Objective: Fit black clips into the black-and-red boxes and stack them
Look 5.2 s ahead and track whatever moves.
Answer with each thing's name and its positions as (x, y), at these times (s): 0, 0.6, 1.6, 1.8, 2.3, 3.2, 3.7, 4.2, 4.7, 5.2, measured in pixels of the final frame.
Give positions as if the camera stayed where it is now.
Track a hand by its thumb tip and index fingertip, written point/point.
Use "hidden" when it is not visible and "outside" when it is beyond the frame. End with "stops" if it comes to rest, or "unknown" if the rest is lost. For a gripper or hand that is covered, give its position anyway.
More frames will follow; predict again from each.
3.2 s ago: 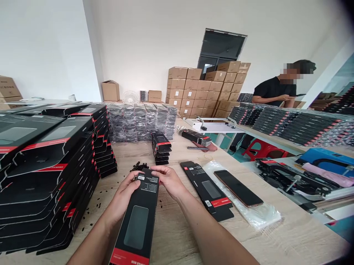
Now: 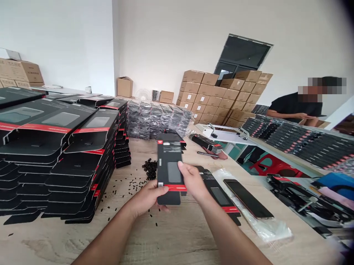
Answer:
black-and-red windowed box: (170, 168) (157, 155) (161, 162) (160, 185) (160, 200) (164, 196) (166, 207) (162, 217) (165, 221) (159, 214)
left hand: (168, 182)/(173, 183) (156, 181)/(156, 174) (163, 181)/(164, 185) (158, 175)/(167, 180) (161, 177)/(172, 186) (159, 173)/(160, 173) (158, 171)/(155, 162) (165, 180)/(166, 176) (166, 183)/(165, 169) (160, 175)/(161, 169)
right hand: (184, 161)/(176, 169) (168, 179)/(167, 179) (169, 169)/(169, 168) (164, 180)/(163, 185) (179, 168)/(176, 164) (165, 176)/(159, 175) (167, 174)/(164, 166) (171, 174)/(170, 174) (173, 175)/(173, 179) (174, 172)/(163, 171)

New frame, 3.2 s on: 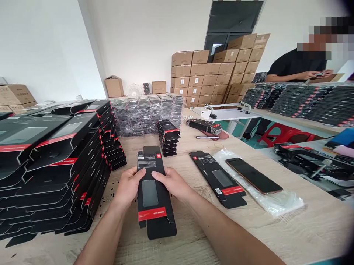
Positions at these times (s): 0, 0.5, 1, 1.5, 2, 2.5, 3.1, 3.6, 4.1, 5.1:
black-and-red windowed box: (152, 191) (155, 202) (150, 215) (152, 218) (144, 213) (140, 170) (159, 124) (162, 122) (162, 122) (165, 121)
black-and-red windowed box: (218, 178) (218, 178) (218, 178) (218, 178) (218, 178) (218, 178) (218, 178) (218, 178) (220, 169) (139, 146)
left hand: (148, 168)/(151, 168) (147, 167)/(145, 158) (154, 175)/(156, 170) (156, 177)/(155, 162) (147, 170)/(149, 163) (127, 158)/(124, 157) (137, 162)/(131, 157) (141, 164)/(137, 158) (145, 164)/(150, 167) (147, 173)/(146, 165)
right hand: (154, 170)/(151, 170) (157, 167)/(156, 160) (162, 167)/(162, 166) (162, 167)/(165, 171) (162, 164)/(152, 165) (155, 191)/(148, 162) (160, 125)/(170, 120) (208, 154)/(220, 155) (217, 159)/(222, 166) (175, 130)/(170, 123)

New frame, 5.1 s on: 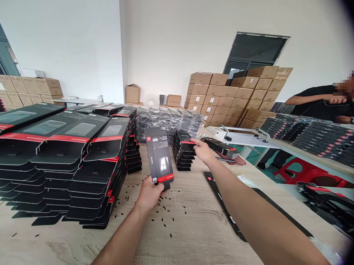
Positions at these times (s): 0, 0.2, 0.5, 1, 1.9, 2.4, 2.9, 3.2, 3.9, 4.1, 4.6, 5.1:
black-and-red windowed box: (159, 156) (159, 156) (160, 156) (155, 158) (164, 154) (164, 157) (170, 180) (163, 194) (165, 203) (167, 215) (169, 197) (171, 215)
left hand: (166, 186)/(166, 177) (166, 184)/(166, 178) (167, 187)/(168, 177) (162, 183)/(162, 175) (168, 179)/(170, 178) (169, 181)/(171, 188) (171, 181)/(180, 181) (159, 174)/(173, 176) (169, 181)/(182, 187) (167, 180)/(188, 196) (163, 175)/(164, 176) (167, 177)/(163, 170)
right hand: (194, 147)/(189, 140) (196, 146)/(189, 140) (199, 149)/(194, 137) (173, 183)/(170, 181) (170, 186)/(169, 190) (170, 184)/(166, 183) (181, 178)/(177, 180) (174, 194)/(175, 200) (196, 170)/(191, 166) (187, 180)/(180, 185) (175, 190)/(167, 188) (174, 183)/(172, 171)

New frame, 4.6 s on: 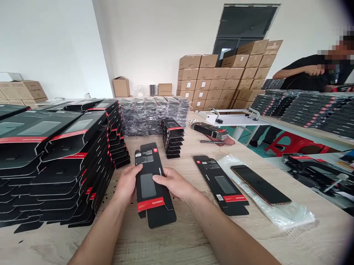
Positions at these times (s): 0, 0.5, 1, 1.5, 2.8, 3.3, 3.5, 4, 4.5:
black-and-red windowed box: (152, 184) (156, 201) (149, 212) (151, 216) (171, 115) (172, 120) stops
black-and-red windowed box: (221, 184) (221, 184) (221, 184) (221, 184) (221, 184) (221, 184) (214, 177) (192, 155) (145, 145)
left hand: (144, 164)/(147, 165) (149, 165)/(146, 159) (154, 172)/(157, 167) (156, 176)/(155, 162) (132, 158)/(129, 155) (133, 158)/(130, 155) (137, 160)/(135, 156) (157, 174)/(167, 176) (148, 172)/(149, 166)
right hand: (154, 177)/(149, 176) (156, 170)/(156, 159) (162, 166)/(163, 165) (162, 167)/(165, 170) (169, 122)/(176, 114) unknown

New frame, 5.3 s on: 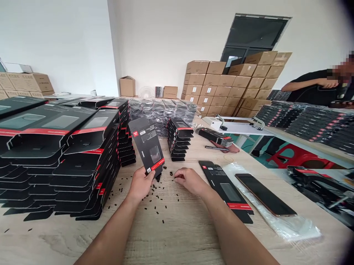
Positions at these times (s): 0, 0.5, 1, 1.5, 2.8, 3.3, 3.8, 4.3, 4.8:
black-and-red windowed box: (148, 146) (148, 147) (156, 147) (156, 152) (171, 194) (161, 188) (161, 209) (157, 214) (160, 218)
left hand: (157, 170)/(157, 165) (158, 172)/(158, 167) (162, 172)/(164, 171) (164, 174)/(165, 177) (163, 169)/(178, 184) (157, 166)/(157, 164) (162, 170)/(160, 162) (166, 176)/(169, 170) (167, 179)/(167, 164)
right hand: (176, 178)/(173, 180) (178, 177)/(175, 179) (165, 174)/(163, 177) (168, 169)/(167, 169) (179, 166)/(174, 165) (166, 179)/(161, 177) (171, 167)/(169, 169) (176, 165)/(174, 169) (174, 170)/(175, 172)

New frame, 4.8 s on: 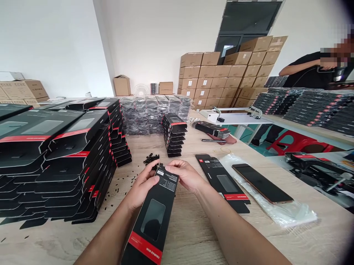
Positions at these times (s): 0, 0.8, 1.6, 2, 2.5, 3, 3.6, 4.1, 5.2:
black-and-red windowed box: (153, 215) (155, 208) (174, 120) (173, 118) (177, 115) stops
black-and-red windowed box: (223, 183) (223, 183) (223, 183) (223, 183) (217, 183) (219, 170) (146, 145) (150, 149) (156, 162)
left hand: (159, 176)/(160, 161) (151, 167)/(151, 159) (138, 160)/(130, 150) (145, 167)/(140, 152) (149, 169)/(149, 156) (154, 168)/(160, 173) (155, 173)/(156, 168) (147, 166)/(149, 172) (160, 174)/(163, 172)
right hand: (167, 166)/(168, 168) (167, 159)/(158, 155) (173, 135)/(178, 120) (166, 113)/(180, 110) (213, 180)/(229, 182) (226, 165)/(226, 175) (169, 171)/(166, 171) (172, 166)/(171, 169) (168, 162)/(169, 167)

